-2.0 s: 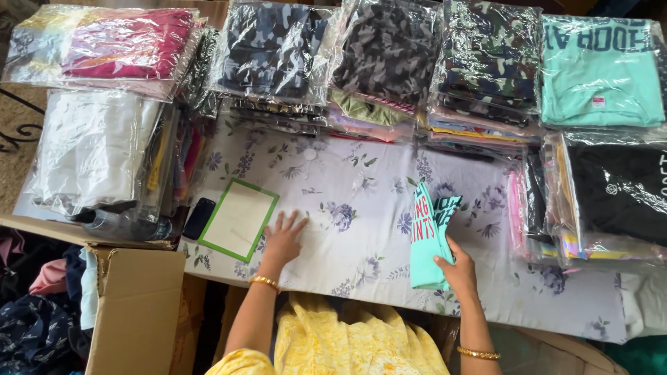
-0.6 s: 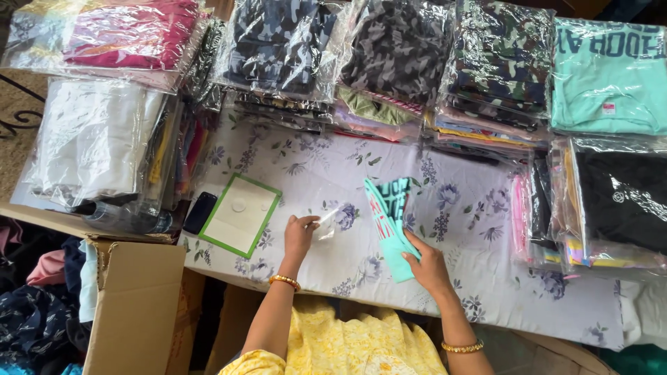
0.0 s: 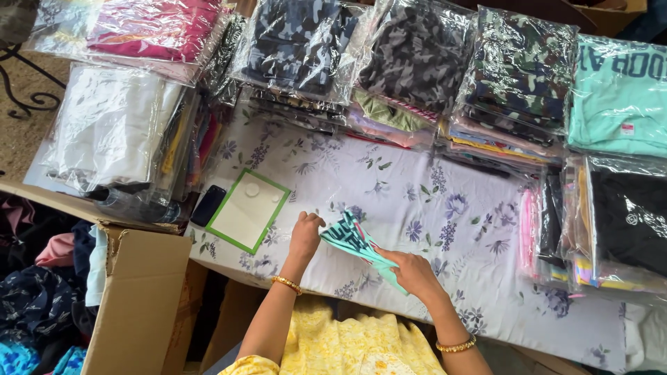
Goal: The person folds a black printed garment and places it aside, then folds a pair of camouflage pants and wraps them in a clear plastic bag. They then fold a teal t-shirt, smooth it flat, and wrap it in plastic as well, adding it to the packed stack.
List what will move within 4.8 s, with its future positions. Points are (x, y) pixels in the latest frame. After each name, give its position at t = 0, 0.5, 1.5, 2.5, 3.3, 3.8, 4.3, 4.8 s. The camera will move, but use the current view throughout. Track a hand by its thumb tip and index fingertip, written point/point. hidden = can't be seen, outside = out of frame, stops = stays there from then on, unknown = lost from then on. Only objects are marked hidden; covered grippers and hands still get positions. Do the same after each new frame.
teal printed t-shirt: (361, 247) (365, 258) (347, 218) (342, 231) (338, 239) stops
clear plastic bag: (295, 204) (306, 196) (317, 189) (322, 194) (322, 194) (322, 202) stops
left hand: (313, 229)/(323, 224) (313, 230)/(325, 202) (335, 250)/(359, 225) (364, 275)/(355, 246) (357, 249)/(341, 231) (361, 239)/(356, 222) (364, 241)/(360, 214) (367, 238)/(361, 214)
right hand: (390, 269)/(374, 247) (391, 271)/(369, 255) (367, 250)/(365, 227) (385, 243)/(391, 238) (380, 242)/(382, 234) (380, 246)/(382, 238) (374, 243)/(372, 233) (376, 250)/(369, 237)

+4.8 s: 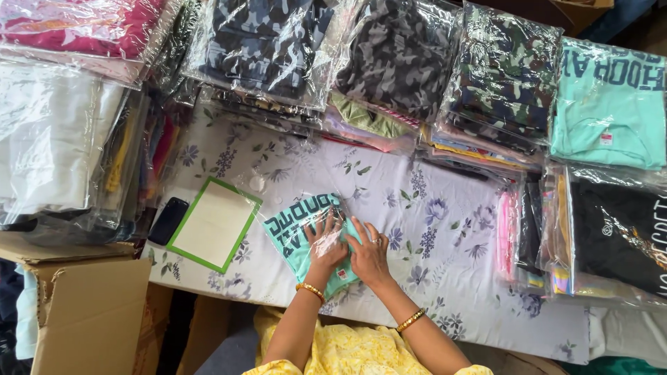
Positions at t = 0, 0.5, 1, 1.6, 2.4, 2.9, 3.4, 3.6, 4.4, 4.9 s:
teal printed t-shirt: (314, 241) (314, 239) (317, 237) (321, 244) (316, 242) (315, 243) (315, 232) (312, 231) (290, 197) (294, 203)
left hand: (346, 240)/(340, 214) (347, 227)/(333, 200) (348, 255)/(339, 230) (317, 294)/(324, 275) (303, 295)/(283, 282) (315, 295)/(293, 274) (333, 275)/(337, 251) (321, 263)/(333, 245) (331, 259)/(340, 241) (336, 270)/(345, 252)
right hand: (356, 253)/(348, 239) (352, 257)/(347, 234) (359, 261)/(363, 242) (372, 264)/(376, 246) (360, 258)/(368, 248) (360, 263)/(366, 242) (340, 277)/(341, 262) (340, 278)/(341, 265) (323, 235)/(320, 226) (314, 252)/(312, 232)

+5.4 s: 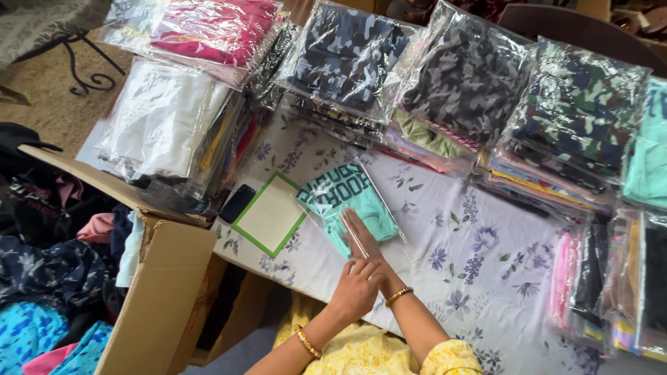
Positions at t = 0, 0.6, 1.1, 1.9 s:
teal printed t-shirt: (349, 207) (346, 212) (343, 212) (348, 222)
left hand: (374, 286)/(382, 277) (361, 281)/(367, 271) (355, 278)/(362, 267) (350, 279)/(354, 272)
right hand: (359, 224)/(348, 213) (335, 240)/(319, 230) (320, 241)/(305, 224) (345, 243)/(351, 223)

